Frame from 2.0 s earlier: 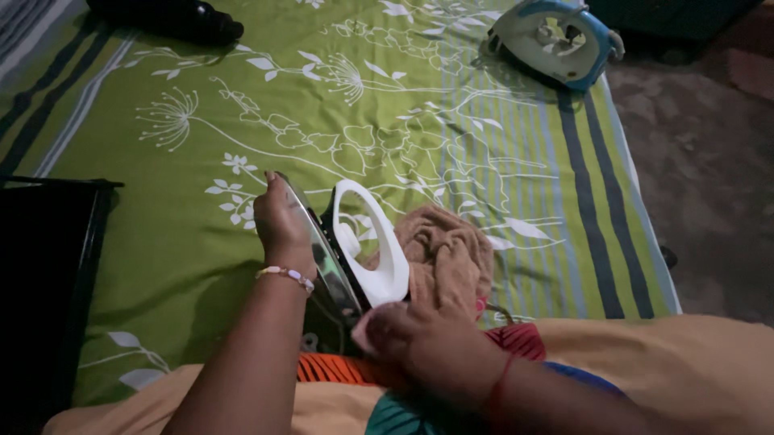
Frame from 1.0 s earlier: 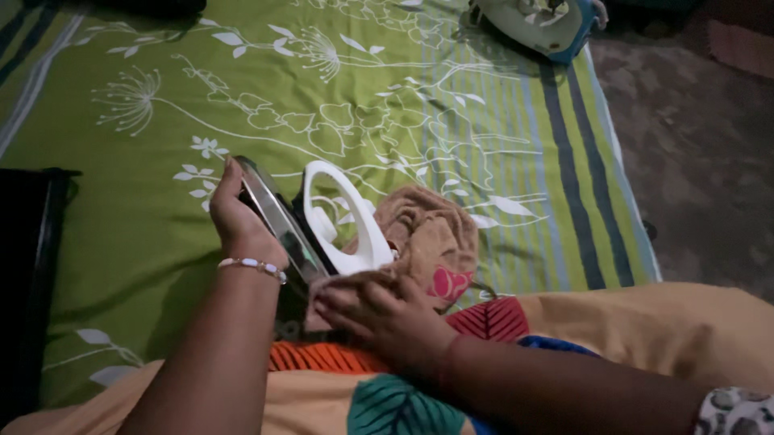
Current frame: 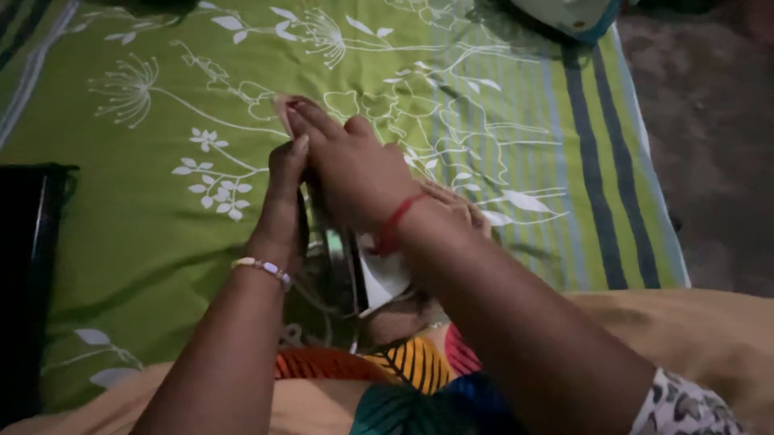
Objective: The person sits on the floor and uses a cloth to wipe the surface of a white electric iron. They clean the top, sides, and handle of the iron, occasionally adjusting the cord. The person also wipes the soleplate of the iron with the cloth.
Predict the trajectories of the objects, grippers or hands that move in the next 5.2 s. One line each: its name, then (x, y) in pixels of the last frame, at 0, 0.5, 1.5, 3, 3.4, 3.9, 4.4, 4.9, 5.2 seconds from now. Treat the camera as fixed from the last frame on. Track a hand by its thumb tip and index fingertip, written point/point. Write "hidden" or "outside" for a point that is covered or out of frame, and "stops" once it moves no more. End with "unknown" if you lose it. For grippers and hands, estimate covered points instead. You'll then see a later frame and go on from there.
white electric iron: (348, 251) (332, 227) (321, 202) (321, 239) (278, 224) (316, 232) (372, 215) (378, 199) (370, 186)
tan cloth with pink print: (441, 224) (423, 255) (384, 230) (423, 233) (420, 231) (454, 233) (423, 259) (402, 275) (435, 244)
left hand: (300, 148)/(316, 142) (295, 174)/(299, 154) (194, 121)/(240, 152) (348, 202)/(326, 184) (355, 285)/(305, 258) (257, 153)/(283, 211) (297, 183)/(323, 235) (318, 186)/(326, 221) (295, 184)/(319, 220)
right hand: (331, 193)/(298, 124) (387, 180)/(373, 178) (217, 245)/(216, 171) (378, 249)/(372, 234) (382, 226)/(378, 214) (514, 116)/(491, 96) (438, 166)/(426, 147) (445, 183)/(423, 132) (390, 263)/(356, 209)

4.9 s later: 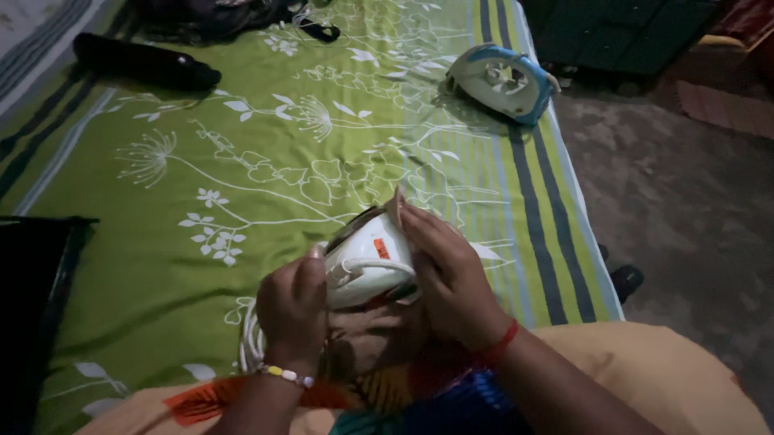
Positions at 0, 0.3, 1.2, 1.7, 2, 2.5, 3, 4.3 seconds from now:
white electric iron: (365, 260) (361, 246) (354, 250) (377, 272) (358, 282) (328, 286) (327, 291) (426, 232)
tan cloth with pink print: (381, 329) (407, 303) (419, 296) (446, 286) (417, 326) (411, 318) (410, 305) (407, 300)
white power cord with plug: (252, 336) (252, 336) (252, 336) (252, 336) (252, 336) (252, 336) (252, 336) (271, 323)
left hand: (314, 249)/(320, 278) (295, 245)/(314, 275) (329, 240)/(345, 273) (362, 264)/(367, 273) (358, 263)/(358, 280) (349, 262)/(345, 285) (335, 255)/(328, 270) (289, 335)/(273, 318)
right hand: (419, 251)/(401, 210) (371, 318)/(343, 274) (446, 233)/(442, 211) (463, 227)/(459, 190) (409, 282)/(385, 237) (410, 292)/(398, 260) (415, 271)/(413, 248) (477, 221)/(482, 200)

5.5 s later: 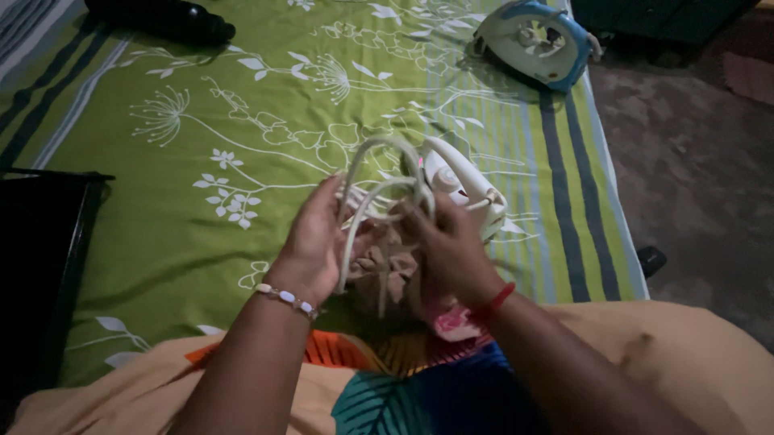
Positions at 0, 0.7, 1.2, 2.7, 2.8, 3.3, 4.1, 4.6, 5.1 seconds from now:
tan cloth with pink print: (399, 272) (403, 266) (403, 276) (391, 264) (373, 262) (402, 285) (378, 253) (386, 245) (385, 246)
white power cord with plug: (381, 199) (425, 196) (380, 238) (372, 246) (340, 251) (324, 251) (300, 273) (311, 268) (307, 267)
left hand: (338, 171)/(363, 187) (302, 257)/(280, 237) (315, 206)/(325, 226) (350, 237)/(367, 233) (351, 242)/(369, 241) (376, 231)/(388, 227) (335, 230)/(378, 209) (373, 228)/(388, 218) (285, 209)/(306, 204)
right hand: (407, 209)/(395, 213) (499, 147)/(474, 164) (402, 213)/(423, 193) (374, 282)/(356, 241) (372, 279)/(356, 241) (446, 201)/(407, 217) (391, 247)/(391, 221) (383, 256)/(404, 183) (440, 230)/(448, 213)

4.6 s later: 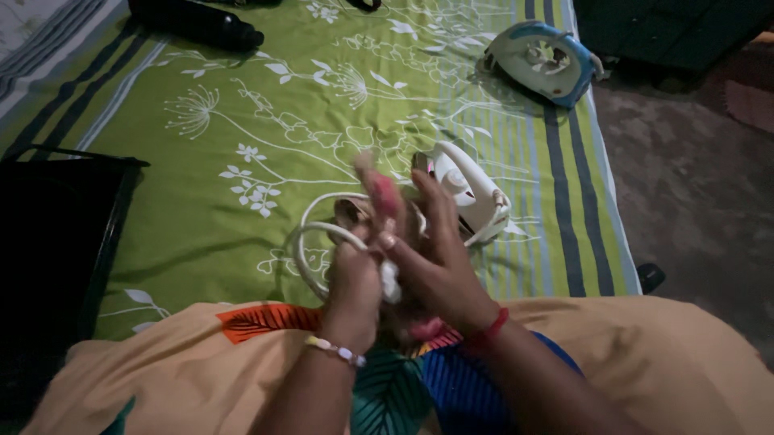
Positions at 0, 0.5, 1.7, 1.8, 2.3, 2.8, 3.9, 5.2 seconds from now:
tan cloth with pink print: (393, 236) (394, 233) (386, 228) (375, 264) (422, 253) (406, 274) (426, 232) (426, 258)
white power cord with plug: (333, 242) (323, 246) (361, 238) (353, 240) (370, 216) (340, 162) (312, 220) (288, 188)
left hand: (381, 222)/(394, 215) (302, 201)/(320, 199) (330, 192)/(366, 170) (314, 186)/(355, 165) (381, 252)/(374, 242) (323, 190)/(330, 200) (296, 174)/(282, 180) unknown
right hand: (390, 245)/(411, 182) (442, 221)/(450, 207) (374, 249)/(381, 227) (369, 257)/(370, 237) (409, 234)/(413, 194) (402, 239)/(409, 208) (468, 208)/(455, 184) (418, 229)/(421, 197)

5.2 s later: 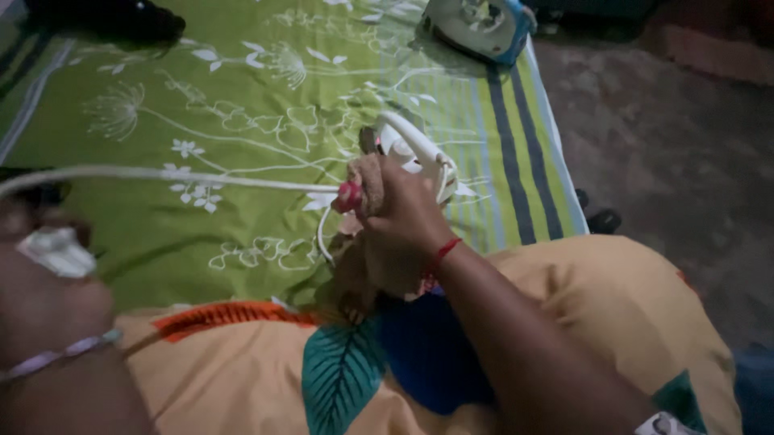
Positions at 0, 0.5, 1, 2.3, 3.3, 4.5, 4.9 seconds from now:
tan cloth with pink print: (369, 236) (336, 232) (361, 235) (379, 216) (358, 246) (385, 229) (389, 212)
white power cord with plug: (206, 179) (306, 242) (270, 176) (297, 203) (314, 228) (320, 205) (310, 194)
right hand: (357, 206)/(356, 172) (325, 243)/(328, 192) (329, 202)/(335, 154) (398, 154)/(402, 123) (332, 246)/(350, 194) (372, 142)/(398, 134) (376, 162)/(391, 122)

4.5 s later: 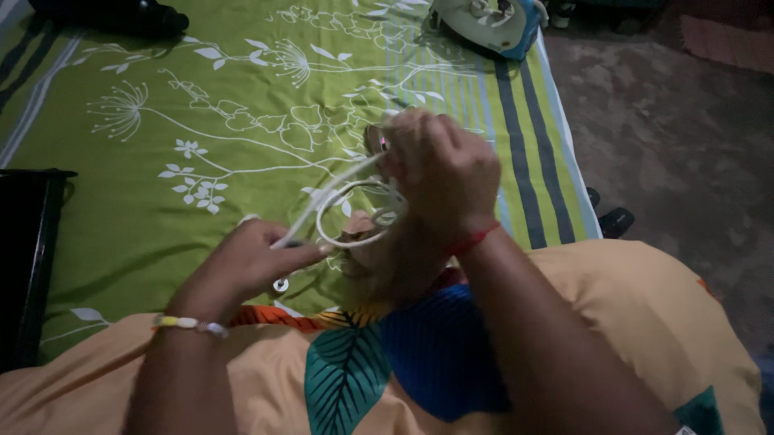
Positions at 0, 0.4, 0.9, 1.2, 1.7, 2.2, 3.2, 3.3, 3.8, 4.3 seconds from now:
tan cloth with pink print: (399, 230) (403, 212) (337, 213) (355, 230) (363, 234) (366, 216) (408, 258) (399, 262) (371, 239) (425, 247)
white power cord with plug: (333, 205) (323, 194) (426, 222) (286, 199) (238, 205) (226, 261) (303, 173) (300, 180) (313, 209) (332, 196)
left hand: (317, 240)/(298, 263) (276, 201)/(267, 202) (331, 217)/(325, 230) (202, 165)/(211, 167) (114, 198)/(97, 188) (323, 205)/(310, 247) (219, 171)/(228, 186) (223, 170)/(232, 183) (297, 211)/(310, 163) (253, 193)/(254, 172)
right hand: (385, 141)/(412, 133) (389, 161)/(405, 120) (307, 242)/(301, 180) (315, 248)/(317, 191) (348, 217)/(355, 197) (332, 213)/(343, 163) (319, 261)/(318, 193) (316, 272)/(307, 228) (328, 233)/(325, 214) (413, 167)/(414, 158)

